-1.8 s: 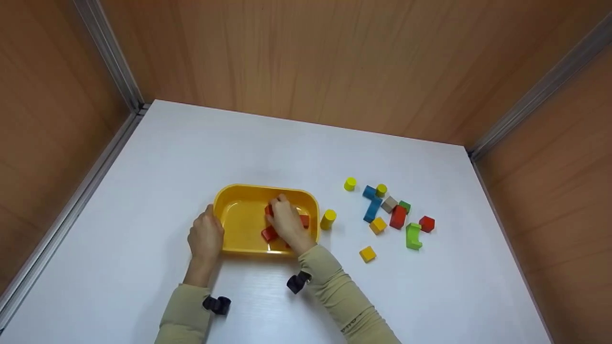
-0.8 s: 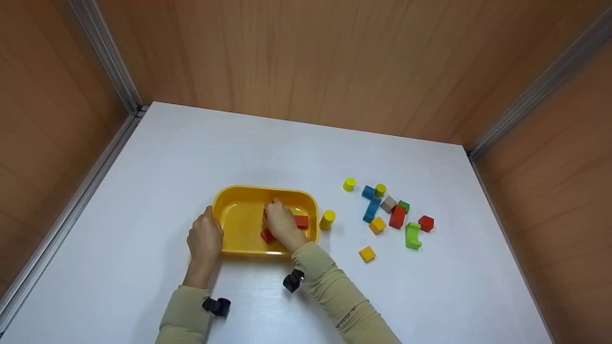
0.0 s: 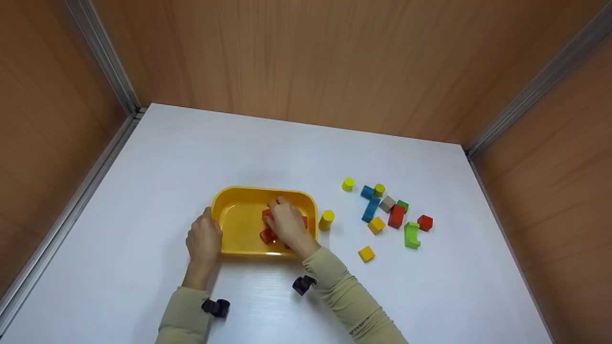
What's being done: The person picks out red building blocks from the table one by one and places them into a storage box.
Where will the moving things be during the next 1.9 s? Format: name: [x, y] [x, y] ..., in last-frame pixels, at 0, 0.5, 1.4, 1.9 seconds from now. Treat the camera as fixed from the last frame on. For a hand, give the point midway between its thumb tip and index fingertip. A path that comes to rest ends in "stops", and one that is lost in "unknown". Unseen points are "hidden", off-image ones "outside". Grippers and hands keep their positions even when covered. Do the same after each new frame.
right hand: [263, 212] [278, 217] [324, 219] [356, 217]

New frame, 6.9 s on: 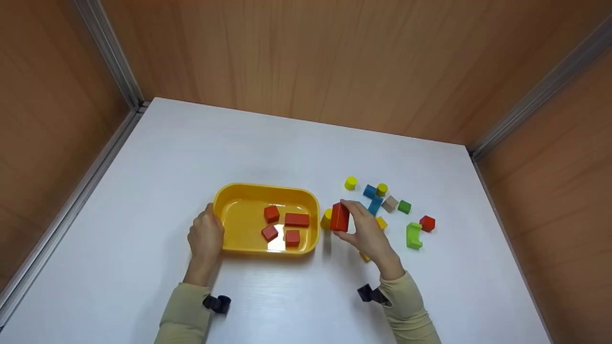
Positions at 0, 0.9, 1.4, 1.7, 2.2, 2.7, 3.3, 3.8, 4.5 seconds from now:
long red rectangular block: [339, 217] [296, 220] [272, 223] [263, 226] [254, 230] stops
right hand: [333, 217] [289, 220] [264, 225] [254, 226] [245, 230] [243, 234] [243, 234] [247, 234] [266, 224]

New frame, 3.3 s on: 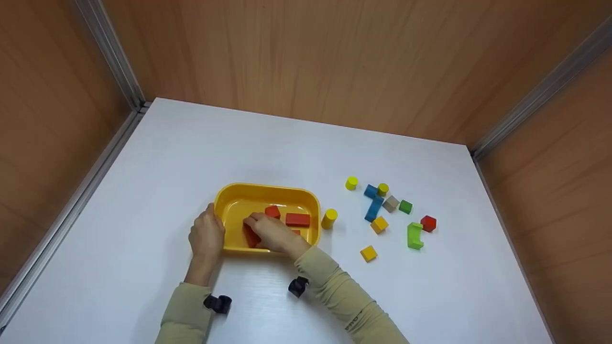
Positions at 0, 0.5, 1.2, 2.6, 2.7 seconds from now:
right hand: [244, 235] [248, 234] [267, 224] [346, 213] [352, 212]

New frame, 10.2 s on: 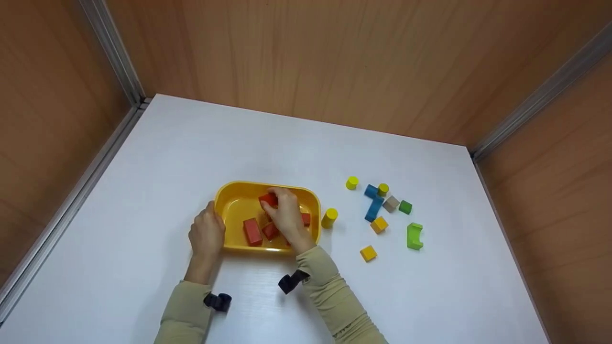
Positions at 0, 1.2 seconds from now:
red cube block: [269, 201] [255, 202]
right hand: [260, 197] [248, 203]

